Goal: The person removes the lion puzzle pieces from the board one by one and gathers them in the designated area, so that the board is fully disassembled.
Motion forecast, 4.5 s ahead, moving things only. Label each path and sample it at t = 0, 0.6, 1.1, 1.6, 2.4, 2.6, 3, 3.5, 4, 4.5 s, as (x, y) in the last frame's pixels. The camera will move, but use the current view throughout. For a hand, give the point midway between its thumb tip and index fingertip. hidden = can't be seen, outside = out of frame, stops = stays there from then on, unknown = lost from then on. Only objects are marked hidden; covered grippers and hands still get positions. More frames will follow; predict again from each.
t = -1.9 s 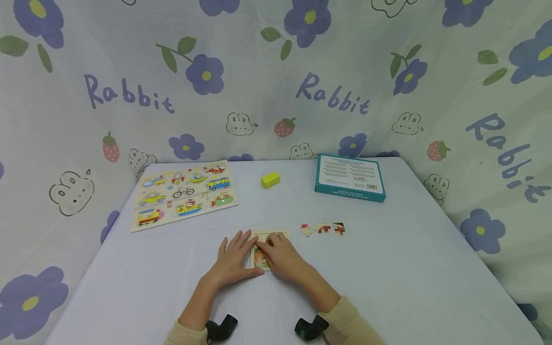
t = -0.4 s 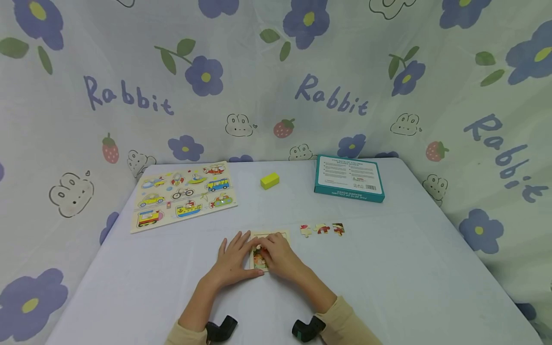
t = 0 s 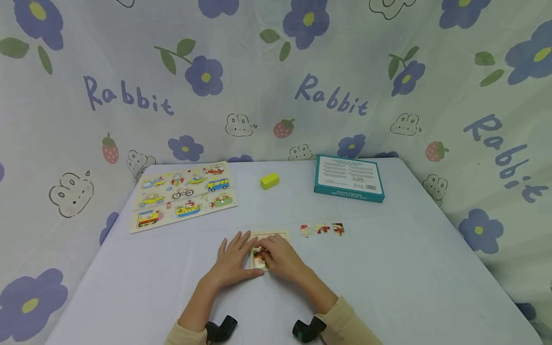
green and brown jigsaw piece: (260, 250) (260, 251) (261, 249) (271, 241) (293, 234) (299, 233) (307, 238) (309, 245) stops
right hand: (253, 253) (254, 254) (256, 251) (266, 243) (289, 235) (293, 234) (300, 237) (306, 243) stops

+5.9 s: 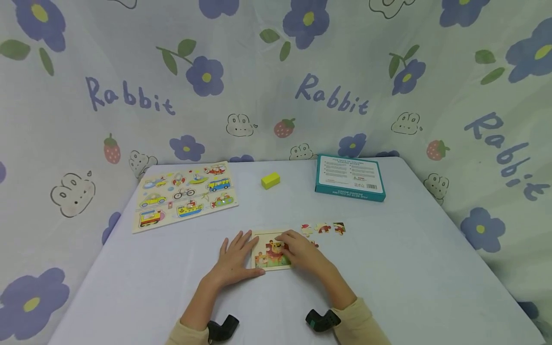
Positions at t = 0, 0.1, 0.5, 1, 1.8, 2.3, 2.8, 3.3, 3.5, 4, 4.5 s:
red-brown lion mane jigsaw piece: (273, 249) (273, 249) (273, 249) (271, 249) (272, 248) (273, 247) (273, 248) (272, 251) (273, 251) (283, 247) (295, 243)
right hand: (272, 247) (272, 248) (268, 249) (265, 248) (266, 248) (267, 247) (267, 248) (265, 250) (266, 250) (275, 244) (288, 240)

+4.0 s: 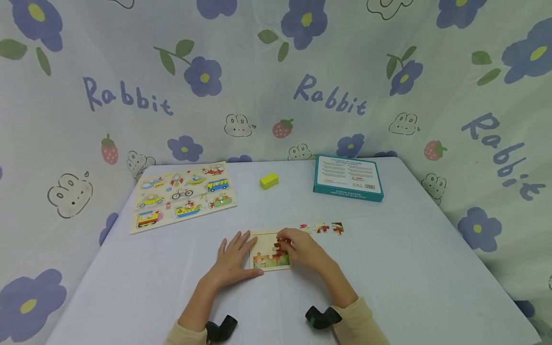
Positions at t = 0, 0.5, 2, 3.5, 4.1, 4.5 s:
red-brown lion mane jigsaw piece: (281, 247) (294, 243) (321, 244) (325, 245) hidden hidden
right hand: (273, 244) (287, 240) (317, 239) (320, 236) (301, 234) (289, 234)

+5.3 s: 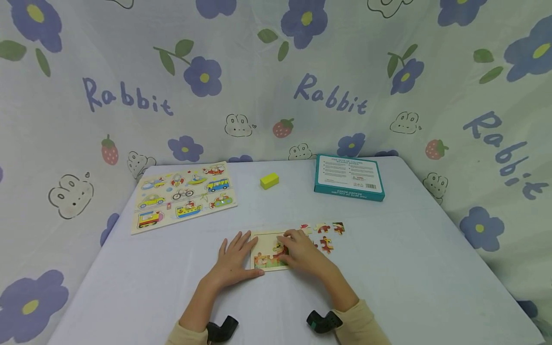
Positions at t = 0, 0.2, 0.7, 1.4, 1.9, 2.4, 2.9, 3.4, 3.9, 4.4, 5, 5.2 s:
lion face jigsaw piece: (279, 248) (279, 248) (279, 249) (280, 249) (281, 249) (283, 248) (292, 241) (309, 228) (322, 227) (334, 232) (341, 239) (342, 241)
right hand: (273, 250) (272, 253) (272, 254) (272, 254) (271, 255) (275, 256) (287, 244) (303, 232) (315, 229) (328, 230) (337, 235) (337, 237)

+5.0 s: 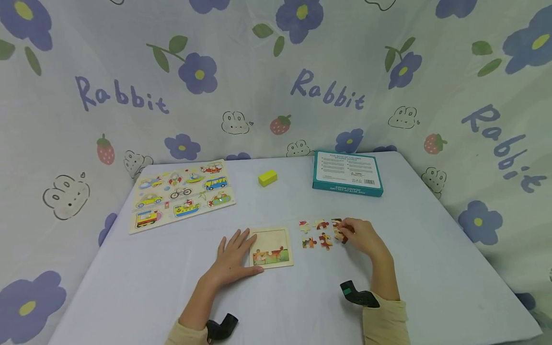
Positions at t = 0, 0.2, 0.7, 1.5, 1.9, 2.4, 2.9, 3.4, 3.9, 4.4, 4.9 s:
right hand: (335, 232) (336, 234) (336, 237) (337, 239) (337, 237) (332, 230) (314, 232) (294, 242) (273, 253) (259, 257) (255, 257)

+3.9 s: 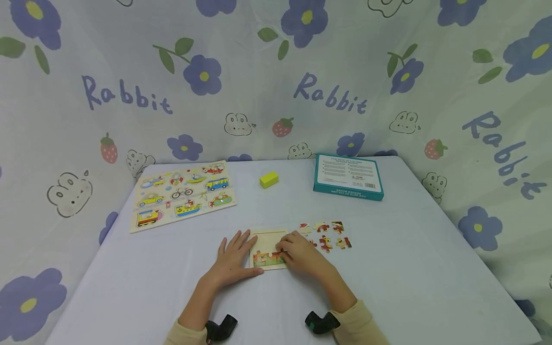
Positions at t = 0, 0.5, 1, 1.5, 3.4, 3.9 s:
right hand: (273, 254) (259, 258) stops

